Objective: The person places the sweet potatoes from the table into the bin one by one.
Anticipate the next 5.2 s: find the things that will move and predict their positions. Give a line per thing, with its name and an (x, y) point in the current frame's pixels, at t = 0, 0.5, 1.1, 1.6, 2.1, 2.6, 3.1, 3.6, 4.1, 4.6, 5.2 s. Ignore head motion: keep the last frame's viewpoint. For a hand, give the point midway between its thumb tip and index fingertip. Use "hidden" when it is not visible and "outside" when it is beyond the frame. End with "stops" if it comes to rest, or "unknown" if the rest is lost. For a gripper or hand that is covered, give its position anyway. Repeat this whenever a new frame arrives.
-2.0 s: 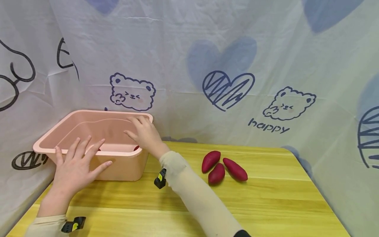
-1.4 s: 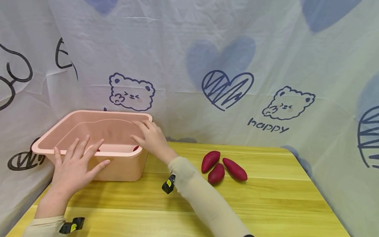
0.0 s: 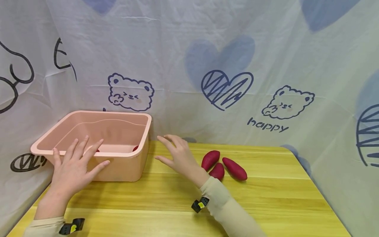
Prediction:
plump purple-red sweet potato: (217, 172) (217, 172) (217, 172) (217, 172) (217, 172) (214, 175) (214, 176) (212, 174) (205, 171) (199, 167) (188, 161)
right hand: (157, 146) (174, 153) (190, 164) (200, 171) (205, 174) (208, 172) (207, 173) (205, 171) (199, 169) (193, 165) (183, 160)

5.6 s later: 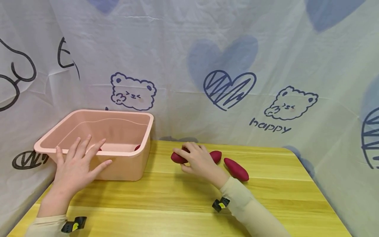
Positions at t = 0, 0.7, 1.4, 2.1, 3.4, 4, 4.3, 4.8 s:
plump purple-red sweet potato: (181, 155) (166, 144) (149, 130) (134, 127) (128, 131) (128, 131) (129, 142) (135, 148)
right hand: (177, 155) (162, 143) (146, 130) (133, 127) (127, 130) stops

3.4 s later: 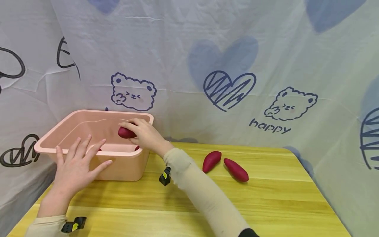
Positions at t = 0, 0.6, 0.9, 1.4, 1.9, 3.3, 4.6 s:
plump purple-red sweet potato: (128, 132) (128, 132) (129, 143) (135, 149) stops
right hand: (127, 131) (127, 130) (128, 130) (129, 130) (131, 129) (151, 139) (193, 153)

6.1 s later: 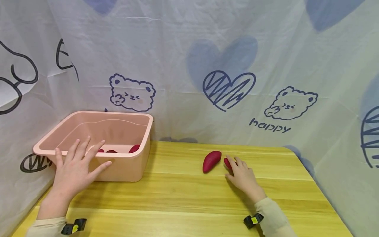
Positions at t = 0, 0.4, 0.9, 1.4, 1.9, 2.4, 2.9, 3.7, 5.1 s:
long purple-red sweet potato: (235, 169) (234, 170) (233, 169) (229, 167) (223, 163) (214, 158) (202, 152) (181, 144) (151, 129)
right hand: (223, 162) (225, 163) (224, 161) (221, 160) (216, 157) (208, 153) (197, 148) (177, 140) (149, 126)

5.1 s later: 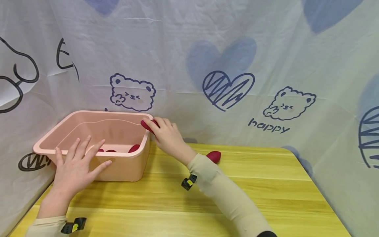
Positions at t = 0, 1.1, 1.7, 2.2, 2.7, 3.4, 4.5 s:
long purple-red sweet potato: (151, 128) (125, 120) (118, 123) (122, 126) (123, 126) (117, 150) (117, 150)
right hand: (149, 126) (124, 119) (119, 122) (122, 125) (122, 124) (122, 124) (125, 127)

